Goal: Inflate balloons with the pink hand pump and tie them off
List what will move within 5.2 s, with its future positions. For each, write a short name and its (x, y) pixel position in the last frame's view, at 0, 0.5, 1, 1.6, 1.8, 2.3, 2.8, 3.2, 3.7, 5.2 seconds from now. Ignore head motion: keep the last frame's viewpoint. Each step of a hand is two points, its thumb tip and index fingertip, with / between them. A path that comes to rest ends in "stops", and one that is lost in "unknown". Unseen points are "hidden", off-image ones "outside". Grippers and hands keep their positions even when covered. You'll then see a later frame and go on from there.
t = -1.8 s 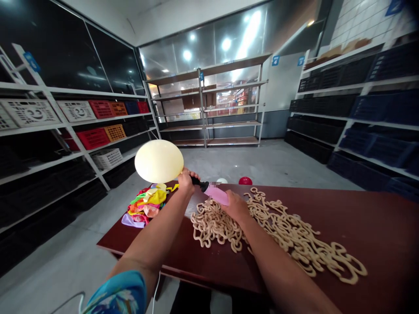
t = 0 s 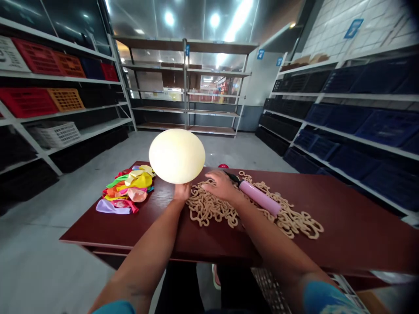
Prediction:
cream balloon: hidden (217, 155) (206, 153) (187, 149) (174, 152) (199, 153) (188, 149) (204, 152) (185, 155) hidden
beige cord piece: hidden hidden hidden (202, 178) (203, 177) (197, 180) (197, 173) (186, 169) (188, 179) (189, 179)
right hand: (206, 185)/(206, 175) (200, 178)/(197, 176) unknown

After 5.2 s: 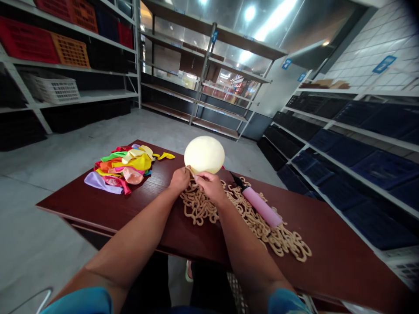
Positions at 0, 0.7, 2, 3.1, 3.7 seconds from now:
beige cord piece: (192, 173) (197, 175) (199, 174) (211, 173) (208, 180)
right hand: (196, 176)/(194, 177) (199, 176)/(200, 176) (200, 173)/(198, 171) (216, 170)/(214, 170) (214, 170)/(212, 172)

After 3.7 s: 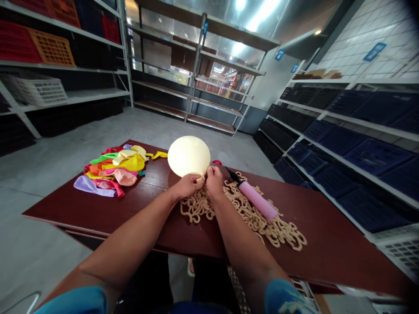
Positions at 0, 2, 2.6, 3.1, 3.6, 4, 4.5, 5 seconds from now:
pink hand pump: (255, 198) (255, 198) (255, 198) (255, 198) (248, 191) (225, 190) (216, 186) (206, 178)
yellow balloon: (160, 154) (189, 165) (208, 169) (194, 168) (176, 164) (179, 165) (178, 164) (171, 163)
left hand: (205, 181)/(200, 187) (185, 161)/(184, 161) (194, 161)/(198, 168) (195, 160)/(203, 168) (186, 159)/(190, 162) (184, 162)/(185, 159) (187, 162)/(186, 158) (184, 157)/(185, 157)
right hand: (209, 167)/(207, 169) (197, 173)/(199, 167) (208, 167)/(206, 167) (199, 169)/(198, 168) (245, 194)/(253, 188) (232, 199)/(233, 185) (224, 197)/(225, 183) (214, 186)/(215, 173)

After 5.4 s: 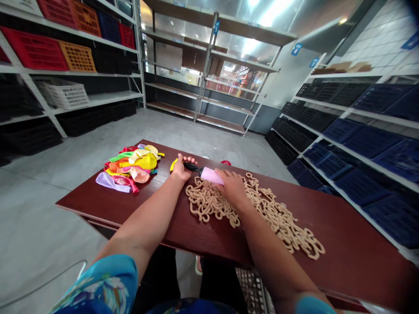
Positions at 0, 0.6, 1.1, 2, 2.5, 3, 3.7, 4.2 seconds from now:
pink hand pump: (209, 175) (217, 173) (224, 169) (223, 172) (230, 169) (232, 171) (229, 169) (226, 170)
yellow balloon: (174, 164) (173, 160) (168, 115) (173, 133) (153, 78) (191, 126) (171, 96) (175, 108)
left hand: (180, 153)/(185, 159) (181, 147)/(186, 158) (184, 118)/(188, 132) (195, 129)/(196, 145) (187, 86)/(185, 109) (214, 128)/(212, 144) (197, 108)/(197, 125) (200, 118)/(200, 136)
right hand: (216, 184)/(216, 170) (221, 183)/(229, 165) (226, 181)/(231, 174) (223, 182)/(228, 176) (224, 181)/(229, 174) (225, 181)/(231, 174) (224, 183)/(230, 176) (222, 181)/(228, 175)

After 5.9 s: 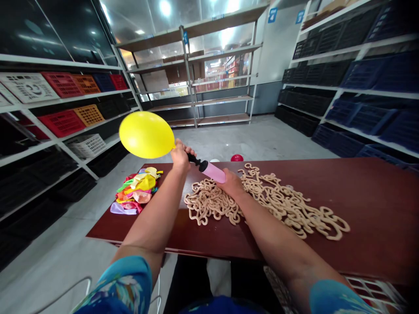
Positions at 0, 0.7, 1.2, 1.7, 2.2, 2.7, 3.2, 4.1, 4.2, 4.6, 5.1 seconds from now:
yellow balloon: (147, 134) (94, 112) (151, 141) (86, 98) (150, 136) (77, 91) (147, 134) (148, 129) (144, 133) (72, 114) (144, 135)
left hand: (177, 136)/(183, 148) (143, 118)/(149, 132) (183, 138)/(188, 151) (146, 115)/(151, 130) (184, 138)/(189, 151) (146, 115)/(151, 130) (183, 140)/(188, 152) (182, 140)/(186, 153) (182, 142)/(187, 154) (148, 126)/(151, 141) (180, 143)/(185, 154)

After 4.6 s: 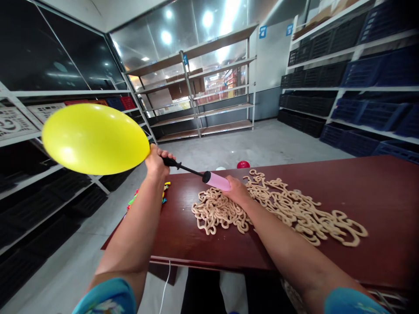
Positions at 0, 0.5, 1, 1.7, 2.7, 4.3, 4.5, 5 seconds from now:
pink hand pump: (211, 179) (214, 181) (211, 179) (212, 182) (211, 182) (226, 204) stops
yellow balloon: (96, 139) (153, 150) (105, 148) (145, 162) (144, 165) (234, 157) (231, 155) (216, 158)
left hand: (156, 143)/(159, 155) (185, 155)/(190, 165) (159, 148)/(162, 158) (184, 159)/(188, 169) (183, 165)/(186, 172) (207, 184)/(205, 188) (214, 191)/(210, 190) (200, 178)/(199, 184)
right hand: (224, 191)/(226, 183) (224, 192)/(227, 183) (224, 191)/(226, 182) (225, 192)/(226, 184) (221, 191)/(226, 179) (212, 187)/(210, 187) (215, 185)/(211, 185) (207, 190)/(207, 186)

